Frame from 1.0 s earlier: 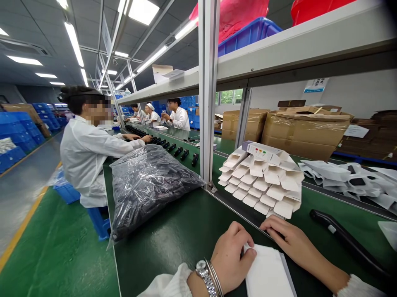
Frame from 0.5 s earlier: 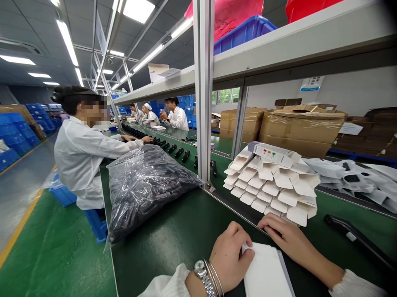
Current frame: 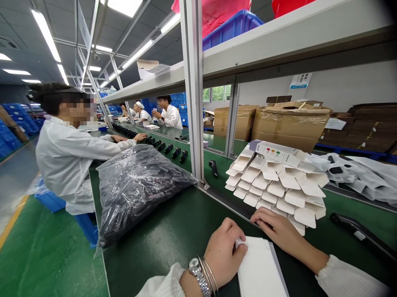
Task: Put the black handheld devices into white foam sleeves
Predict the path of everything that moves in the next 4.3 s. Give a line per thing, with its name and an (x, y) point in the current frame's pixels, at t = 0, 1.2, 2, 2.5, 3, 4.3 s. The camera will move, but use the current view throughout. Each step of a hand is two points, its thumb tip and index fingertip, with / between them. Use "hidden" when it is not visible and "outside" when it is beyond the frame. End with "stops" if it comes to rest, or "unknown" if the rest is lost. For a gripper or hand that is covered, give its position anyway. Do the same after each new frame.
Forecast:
black handheld device: hidden (226, 172) (226, 172) (226, 172) (237, 174) (268, 226)
white foam sleeve: (259, 268) (259, 268) (259, 268) (259, 268) (262, 269) (273, 281)
left hand: (241, 248)/(246, 244) (242, 248)/(246, 245) (241, 249)/(247, 245) (245, 254)/(238, 246) (240, 236)/(238, 248) (246, 234)/(246, 241)
right hand: (259, 220)/(253, 225) (260, 220)/(253, 225) (259, 219)/(253, 224) (260, 219)/(253, 223) (234, 183)/(237, 173) (252, 222)/(238, 219)

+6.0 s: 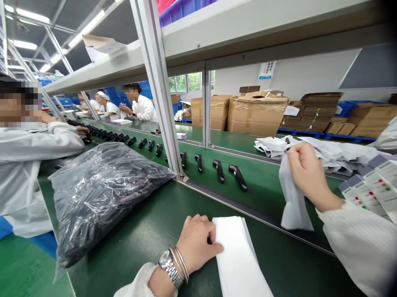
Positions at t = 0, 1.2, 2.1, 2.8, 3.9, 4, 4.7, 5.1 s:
white foam sleeve: (293, 198) (374, 207) (374, 207) (374, 207) (374, 207) (374, 207) hidden hidden
black handheld device: (219, 171) (234, 201) (228, 213) hidden hidden hidden hidden hidden
white foam sleeve: (239, 257) (243, 259) (239, 258) (276, 194) (333, 200) stops
black handheld device: (184, 159) (184, 159) (184, 159) (184, 159) (218, 207) (204, 218) hidden hidden
white foam sleeve: hidden hidden hidden (238, 254) (240, 258) (229, 257) (317, 196) (317, 196)
black handheld device: hidden hidden hidden (205, 163) (205, 163) (205, 163) (205, 163) (212, 168)
left hand: (220, 247)/(212, 244) (223, 226)/(225, 231) (217, 218)/(220, 226) (218, 224)/(211, 222) (221, 220)/(219, 225) (214, 213)/(213, 219) (211, 217)/(211, 225) (213, 218)/(218, 222)
right hand: (288, 153)/(285, 157) (224, 207)/(226, 184) (221, 207)/(211, 210) (261, 168)/(257, 172) (223, 207)/(216, 199) (217, 223)/(212, 228) (218, 171)/(217, 165) (219, 174)/(221, 162)

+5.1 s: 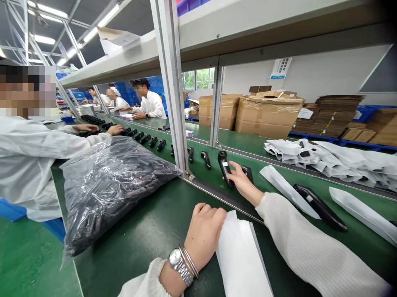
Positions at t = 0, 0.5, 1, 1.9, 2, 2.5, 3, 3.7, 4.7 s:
black handheld device: (225, 168) (244, 206) hidden hidden hidden hidden hidden hidden hidden
white foam sleeve: (239, 256) (248, 264) (256, 201) outside stops
black handheld device: (190, 154) (190, 154) (190, 154) (217, 162) (225, 164) (233, 204) hidden hidden hidden
white foam sleeve: hidden hidden (241, 266) (240, 252) (241, 253) (247, 258) (252, 190) (349, 208) (349, 208)
black handheld device: hidden hidden hidden hidden hidden hidden (192, 154) (192, 154) (208, 160)
white foam sleeve: hidden hidden hidden hidden hidden hidden (244, 260) (244, 260) (231, 256)
left hand: (221, 220)/(226, 225) (226, 224)/(226, 227) (218, 218)/(212, 220) (222, 220)/(224, 229) (223, 220)/(224, 229) (227, 223)/(227, 227) (215, 209)/(217, 211) (220, 219)/(224, 222) (222, 220)/(223, 229)
right hand: (227, 175)/(230, 162) (232, 203)/(227, 189) (250, 166)/(252, 174) (219, 167)/(219, 161) (225, 173)/(225, 163) (233, 208)/(227, 194) (243, 160)/(245, 168) (234, 193)/(230, 196) (206, 163)/(208, 158)

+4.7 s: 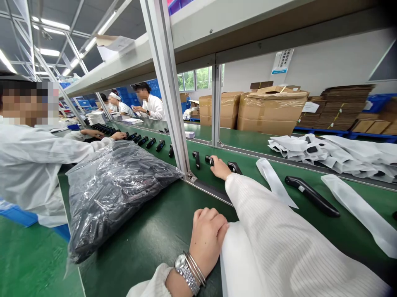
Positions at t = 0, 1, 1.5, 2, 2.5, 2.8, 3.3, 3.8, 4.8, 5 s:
black handheld device: (210, 161) (223, 230) hidden hidden hidden hidden hidden hidden hidden hidden
white foam sleeve: (236, 262) (248, 274) (259, 186) (266, 184) stops
black handheld device: hidden (200, 159) (200, 159) (200, 159) (200, 159) (200, 159) (222, 172) (243, 201) hidden hidden
white foam sleeve: hidden hidden (250, 265) (250, 265) (250, 265) (250, 265) (245, 263) (250, 272) (265, 191) (261, 184)
left hand: (226, 223)/(227, 232) (224, 221)/(226, 227) (219, 214)/(223, 217) (221, 219)/(226, 219) (226, 228)/(222, 228) (225, 225)/(227, 235) (227, 226)/(228, 233) (230, 226)/(232, 234) (223, 224)/(218, 225) (226, 231)/(225, 230)
right hand: (208, 164)/(210, 159) (233, 226)/(225, 230) (245, 151)/(247, 160) (233, 199)/(228, 204) (234, 199)/(229, 204) (223, 181)/(219, 177) (226, 172)/(227, 162) (245, 196)/(254, 169) (260, 159)/(265, 167) (253, 159)/(251, 159)

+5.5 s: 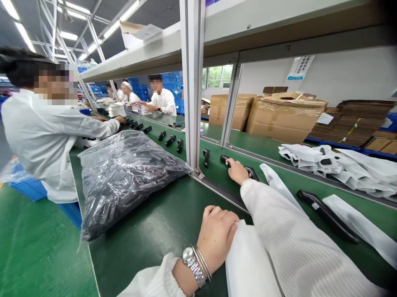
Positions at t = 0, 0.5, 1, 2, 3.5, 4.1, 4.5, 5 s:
white foam sleeve: (243, 262) (254, 266) (262, 271) (292, 199) outside stops
black handheld device: hidden hidden (208, 156) (208, 156) (252, 206) hidden hidden hidden
white foam sleeve: hidden hidden hidden (254, 268) (274, 276) (288, 209) (288, 179) (288, 179)
left hand: (233, 223)/(239, 229) (239, 228)/(240, 232) (241, 230)/(241, 233) (232, 227)/(226, 228) (243, 230)/(245, 234) (230, 216)/(224, 220) (232, 220)/(231, 232) (233, 222)/(236, 231)
right hand: (227, 168)/(226, 162) (252, 197)/(262, 172) (268, 193)/(278, 175) (288, 166)/(283, 169) (254, 207)/(254, 185) (270, 174)/(272, 184) (239, 166)/(237, 157) (222, 165)/(222, 162)

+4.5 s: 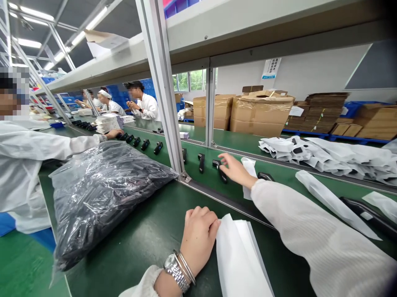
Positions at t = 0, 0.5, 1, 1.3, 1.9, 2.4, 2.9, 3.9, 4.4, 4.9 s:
black handheld device: (201, 162) (205, 166) (215, 201) (205, 226) hidden hidden hidden hidden hidden hidden
white foam sleeve: (239, 257) (236, 257) (237, 263) (230, 265) (228, 173) (235, 185) stops
black handheld device: hidden hidden hidden hidden hidden hidden hidden (189, 166) (189, 166) (207, 162)
left hand: (217, 220)/(217, 232) (217, 222)/(221, 231) (222, 226)/(223, 229) (216, 218)/(217, 223) (212, 214)/(214, 213) (215, 218)/(218, 217) (217, 228)/(218, 221) (216, 227)/(218, 221) (216, 222)/(218, 233) (220, 228)/(221, 236)
right hand: (222, 166)/(220, 158) (206, 166)/(207, 163) (230, 203)/(236, 173) (225, 227)/(216, 228) (232, 153)/(231, 152) (236, 203)/(229, 198) (233, 211)/(228, 208) (232, 210)/(228, 215) (227, 191)/(221, 188) (209, 165)/(212, 161)

